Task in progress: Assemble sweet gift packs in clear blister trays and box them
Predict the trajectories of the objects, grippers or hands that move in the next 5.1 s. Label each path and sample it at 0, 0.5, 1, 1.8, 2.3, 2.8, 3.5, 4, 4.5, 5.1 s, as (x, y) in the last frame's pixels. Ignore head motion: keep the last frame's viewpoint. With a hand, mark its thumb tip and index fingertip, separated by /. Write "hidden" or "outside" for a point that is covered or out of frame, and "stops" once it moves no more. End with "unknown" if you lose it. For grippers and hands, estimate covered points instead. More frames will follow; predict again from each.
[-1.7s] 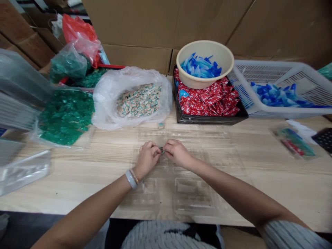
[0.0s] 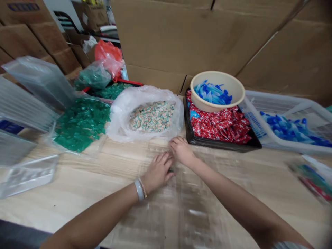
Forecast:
left hand: (174, 173)/(175, 159) (141, 116)/(141, 117) (142, 118)/(144, 116) (141, 120)/(144, 117) (139, 119)/(143, 116) (139, 122)/(143, 118) (140, 121)/(145, 119) (141, 120)/(144, 120) (139, 117)/(140, 118) (134, 128)/(137, 127)
right hand: (171, 146)/(169, 145) (153, 113)/(150, 114) (148, 119)/(145, 117) (146, 119)/(146, 118) (145, 118)/(142, 121) (143, 120)/(145, 121) (145, 118)/(144, 121) (144, 119)/(144, 121) (145, 120)/(143, 121) (138, 125)/(138, 127)

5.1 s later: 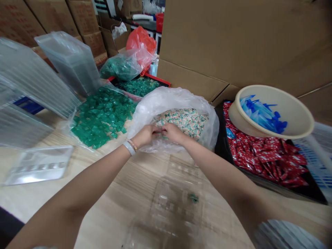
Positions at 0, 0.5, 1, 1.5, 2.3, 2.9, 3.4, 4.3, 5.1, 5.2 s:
small bunch of green-and-white wrapped sweets: hidden hidden hidden hidden hidden hidden hidden hidden (160, 138) (161, 131)
left hand: (159, 135)/(162, 134) (160, 138)/(160, 137) (153, 131)/(152, 131) (152, 135)/(154, 134) (152, 135)/(154, 133) (151, 135)/(154, 134) (153, 135)/(155, 133) (158, 136)/(161, 135) (160, 138)/(163, 139) (160, 136)/(164, 136)
right hand: (162, 132)/(161, 134) (162, 135)/(159, 137) (164, 130)/(161, 130) (156, 130)/(157, 128) (157, 126)/(158, 127) (159, 135)/(159, 134) (156, 131)/(155, 129) (165, 131)/(165, 131) (165, 133)/(163, 135) (167, 131)/(165, 131)

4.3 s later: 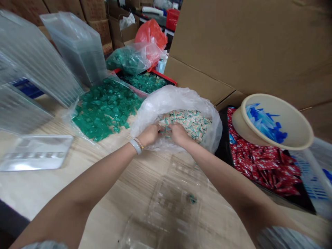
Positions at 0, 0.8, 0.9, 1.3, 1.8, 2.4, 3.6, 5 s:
small bunch of green-and-white wrapped sweets: hidden (164, 136) (165, 129) (172, 146) outside outside outside outside
left hand: (162, 134)/(164, 133) (163, 137)/(166, 137) (164, 135)/(167, 134) (174, 151)/(176, 147) outside outside outside outside
right hand: (169, 130)/(168, 130) (169, 132)/(167, 133) (171, 130)/(169, 130) (184, 129)/(183, 129) outside outside outside outside

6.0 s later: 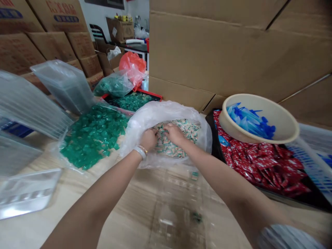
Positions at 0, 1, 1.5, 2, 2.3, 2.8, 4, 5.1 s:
left hand: (158, 135)/(159, 133) (161, 151)/(161, 149) (160, 149)/(162, 145) (156, 150)/(160, 147) (156, 150)/(160, 146) (154, 149)/(159, 147) (150, 148)/(153, 147) (150, 144)/(153, 141)
right hand: (165, 132)/(163, 131) (165, 151)/(164, 148) (165, 148)/(163, 147) (160, 146)/(158, 148) (161, 148)/(159, 148) (161, 149)/(160, 151) (156, 144)/(153, 145) (160, 152)/(158, 153)

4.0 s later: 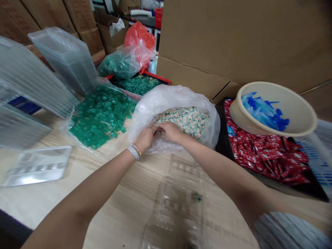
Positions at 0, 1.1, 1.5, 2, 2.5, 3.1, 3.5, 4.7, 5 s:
left hand: (157, 133)/(160, 132) (157, 129)/(160, 127) (156, 130)/(161, 128) (159, 129)/(160, 128) (162, 127)/(163, 125) (159, 131)/(162, 129) (159, 134)/(162, 132) (161, 137)/(166, 136) (161, 137)/(165, 136)
right hand: (162, 129)/(159, 130) (166, 137)/(164, 138) (167, 139)/(164, 137) (171, 139)/(166, 139) (175, 129)/(172, 128) (172, 133)/(167, 131) (170, 134)/(166, 134) (167, 130)/(164, 130) (168, 132)/(166, 130)

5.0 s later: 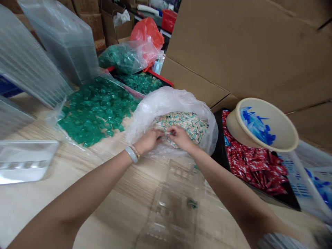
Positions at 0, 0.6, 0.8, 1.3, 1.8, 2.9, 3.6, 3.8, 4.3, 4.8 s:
small bunch of green-and-white wrapped sweets: (161, 136) (161, 132) (166, 131) (248, 194) hidden (250, 194) hidden hidden hidden hidden
small bunch of green-and-white wrapped sweets: hidden hidden hidden (304, 227) (267, 204) (261, 203) stops
left hand: (161, 140)/(165, 139) (164, 135)/(163, 134) (170, 132)/(166, 130) (246, 195)/(245, 190) (242, 195)/(238, 188) (269, 220)/(264, 209) (241, 202)/(245, 192) (249, 212)/(251, 199) (176, 124)/(173, 127) (170, 140)/(170, 140)
right hand: (168, 135)/(167, 133) (170, 137)/(165, 136) (182, 140)/(178, 137) (322, 239)/(312, 231) (280, 212)/(272, 206) (289, 219)/(279, 210) (244, 200)/(236, 192) (245, 200)/(237, 194) (205, 139)/(202, 141) (182, 143)/(180, 144)

